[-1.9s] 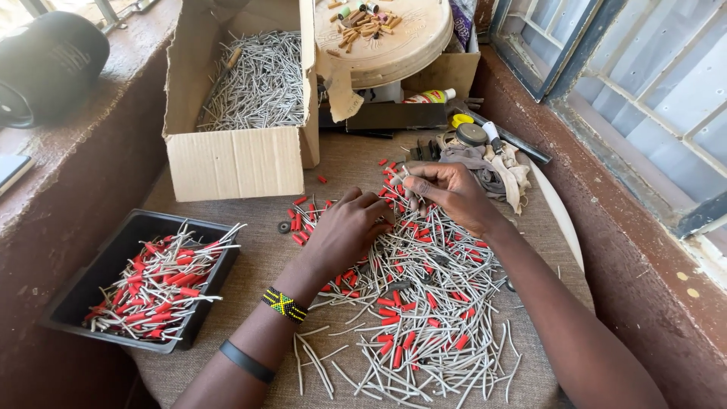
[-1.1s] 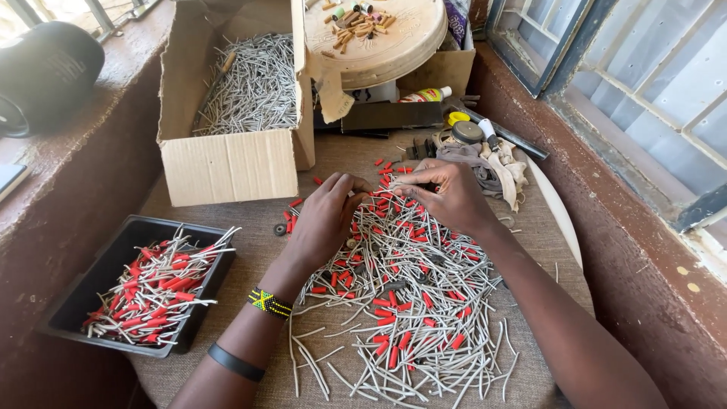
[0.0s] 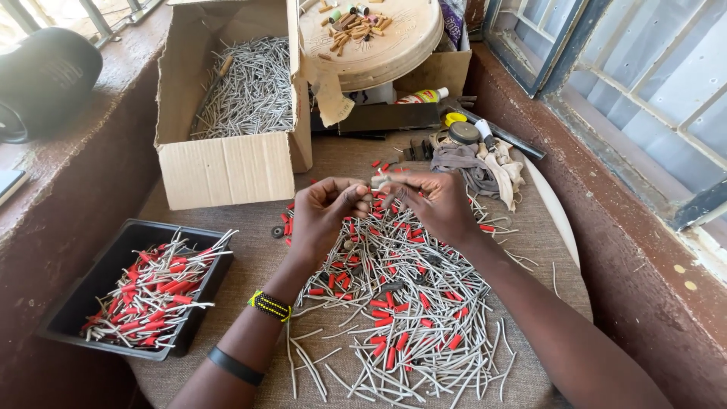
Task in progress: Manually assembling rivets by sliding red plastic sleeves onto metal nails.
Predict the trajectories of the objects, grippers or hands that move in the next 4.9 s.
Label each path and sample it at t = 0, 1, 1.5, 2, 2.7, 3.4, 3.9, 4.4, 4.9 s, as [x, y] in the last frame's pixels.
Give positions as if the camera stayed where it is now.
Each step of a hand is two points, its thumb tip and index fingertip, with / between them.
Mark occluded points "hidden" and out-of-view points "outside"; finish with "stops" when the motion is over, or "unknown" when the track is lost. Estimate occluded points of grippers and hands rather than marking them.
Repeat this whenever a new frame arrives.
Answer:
red plastic sleeve: [368, 189] [368, 188] [370, 187] [363, 182] [364, 186] [345, 173] [350, 176] [354, 175] [369, 186]
small bunch of grey metal nails: [382, 182] [392, 171] [394, 179] [387, 173] [386, 178] [365, 170] [370, 171] [374, 167] [382, 180]
left hand: [365, 188]/[366, 186] [366, 186]/[364, 183] [368, 185]/[363, 179] [362, 181]/[357, 175] [361, 182]/[364, 182] [340, 172]/[345, 170] [346, 175]/[350, 170] [351, 180]/[356, 168] [366, 190]/[368, 179]
right hand: [388, 188]/[381, 178] [393, 171]/[396, 162] [386, 181]/[388, 172] [396, 167]/[393, 157] [392, 176]/[393, 169] [409, 195]/[394, 194] [393, 250]/[385, 254] [393, 192]/[397, 178] [396, 174]/[391, 168]

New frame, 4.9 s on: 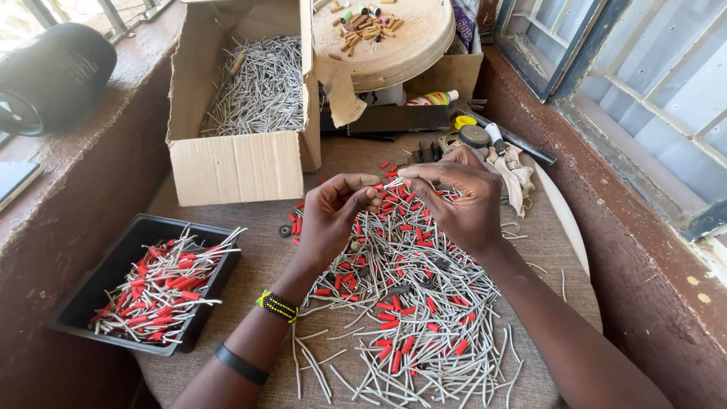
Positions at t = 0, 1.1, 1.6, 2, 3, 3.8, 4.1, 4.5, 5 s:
red plastic sleeve: [378, 187] [378, 187] [387, 187] [388, 189] [386, 185] [158, 251] hidden hidden hidden
left hand: [375, 191]/[377, 180] [375, 187]/[377, 180] [387, 191]/[386, 183] [382, 191]/[383, 184] [388, 194]/[388, 178] [147, 263]/[156, 246] [129, 256]/[148, 242] [353, 215]/[370, 214] [375, 232]/[381, 219]
right hand: [407, 176]/[403, 170] [399, 188]/[392, 195] [403, 178]/[404, 177] [396, 186]/[394, 184] [400, 179]/[398, 176] [405, 174]/[399, 176] [403, 184]/[397, 185] [402, 209]/[401, 211] [416, 245]/[411, 230]

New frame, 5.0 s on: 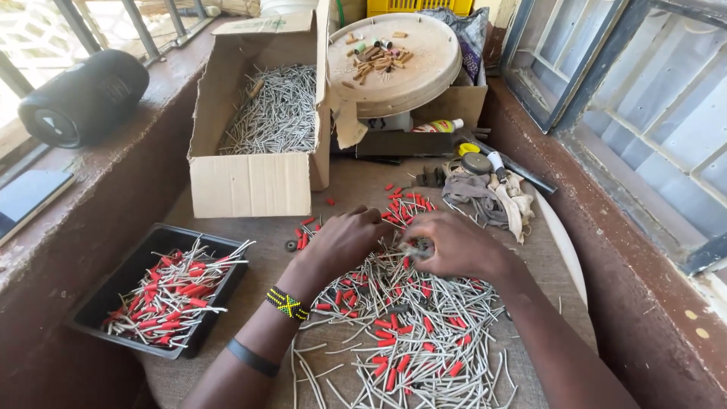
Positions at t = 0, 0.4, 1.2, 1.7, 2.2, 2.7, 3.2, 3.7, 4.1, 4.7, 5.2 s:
small bunch of grey metal nails: hidden [411, 223] [392, 223] [413, 191] [397, 218] [404, 210] [405, 213] [401, 204] [400, 201] [399, 209] [398, 211]
left hand: [377, 250]/[383, 238] [388, 230]/[381, 221] [387, 210]/[371, 222] [385, 230]/[388, 229] [382, 243]/[379, 235] [380, 217]/[384, 211] [380, 220]/[387, 214] [379, 208]/[373, 195] [380, 208]/[372, 195] [383, 212]/[375, 199] [382, 214]/[376, 201]
right hand: [416, 264]/[411, 250] [416, 222]/[415, 214] [393, 235]/[389, 221] [422, 203]/[409, 194] [406, 213]/[400, 207] [414, 215]/[408, 205] [408, 216]/[403, 204] [419, 193]/[414, 187] [416, 202]/[404, 189] [412, 207]/[405, 202] [409, 210]/[403, 205]

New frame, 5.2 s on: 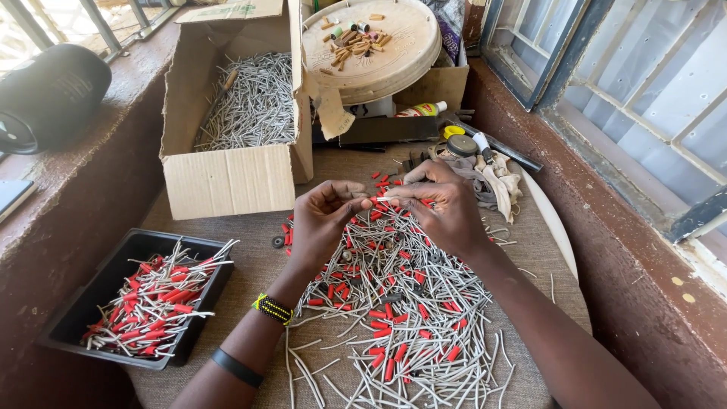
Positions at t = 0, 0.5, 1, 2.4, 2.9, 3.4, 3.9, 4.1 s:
red plastic sleeve: [373, 200] [374, 207] [360, 193] [365, 197] [368, 195] [369, 193] [357, 190] [357, 193]
small bunch of grey metal nails: [387, 199] [383, 208] [379, 185] [383, 191] [383, 188] [385, 189] [371, 192] [371, 195]
left hand: [371, 203]/[364, 190] [372, 205]/[369, 193] [356, 194]/[352, 182] [362, 197]/[357, 185] [366, 196]/[359, 184] [365, 195]/[358, 181] [355, 186]/[353, 179] [355, 188]/[355, 183]
right hand: [398, 197]/[392, 193] [390, 202]/[381, 201] [404, 187]/[395, 178] [395, 188]/[397, 183] [401, 182]/[403, 181] [398, 183]/[402, 178] [388, 192]/[394, 191] [387, 192]/[391, 194]

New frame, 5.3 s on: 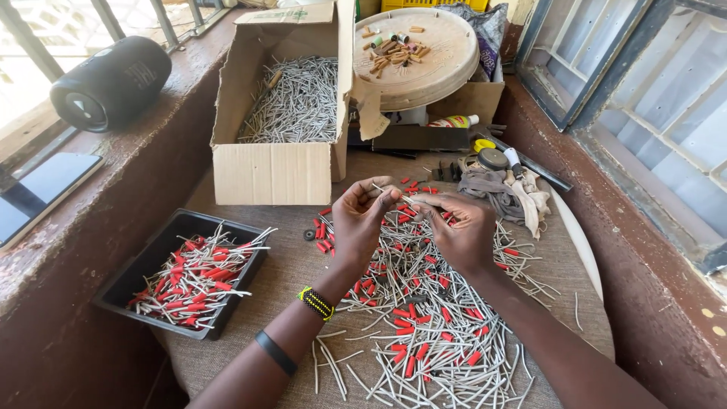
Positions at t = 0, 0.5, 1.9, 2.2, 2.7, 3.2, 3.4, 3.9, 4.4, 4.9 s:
red plastic sleeve: [400, 197] [359, 179] hidden hidden hidden hidden hidden hidden hidden hidden
small bunch of grey metal nails: [407, 199] [370, 189] hidden hidden hidden hidden hidden hidden hidden hidden
left hand: [400, 191]/[389, 178] [367, 173]/[353, 152] [380, 232]/[393, 226] [373, 225]/[389, 227] [376, 226]/[395, 212] [381, 228]/[400, 217] [384, 223]/[401, 213] [396, 196]/[395, 188] [392, 197]/[398, 190] [386, 197]/[393, 190]
right hand: [420, 201]/[413, 201] [419, 201]/[413, 187] [422, 261]/[420, 244] [434, 229]/[428, 220] [455, 212]/[444, 203] [428, 260]/[430, 232] [428, 250]/[426, 238] [433, 213]/[422, 210] [425, 225]/[415, 208] [427, 232]/[418, 227]

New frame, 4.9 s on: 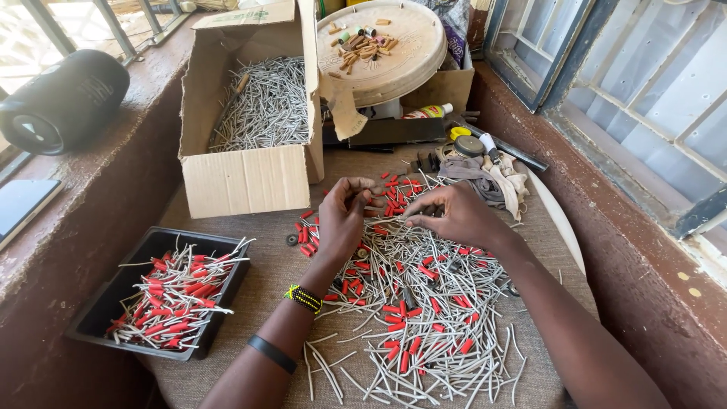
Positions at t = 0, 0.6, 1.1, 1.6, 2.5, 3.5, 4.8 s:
red plastic sleeve: [377, 197] [380, 194] [381, 195] [382, 193] [375, 179] [375, 181] [381, 186]
grey metal nail: [392, 219] [402, 202] [410, 203] [402, 187] [393, 179] [387, 181] [395, 185]
left hand: [367, 192]/[373, 185] [372, 189]/[373, 179] [376, 190]/[373, 180] [377, 189]/[375, 177] [367, 179]/[366, 168] [366, 179]/[365, 173] [378, 183]/[375, 181]
right hand: [411, 223]/[402, 220] [412, 212]/[401, 196] [421, 205]/[411, 198] [428, 183]/[413, 176] [422, 179]/[411, 174] [409, 217]/[403, 210] [419, 182]/[409, 179]

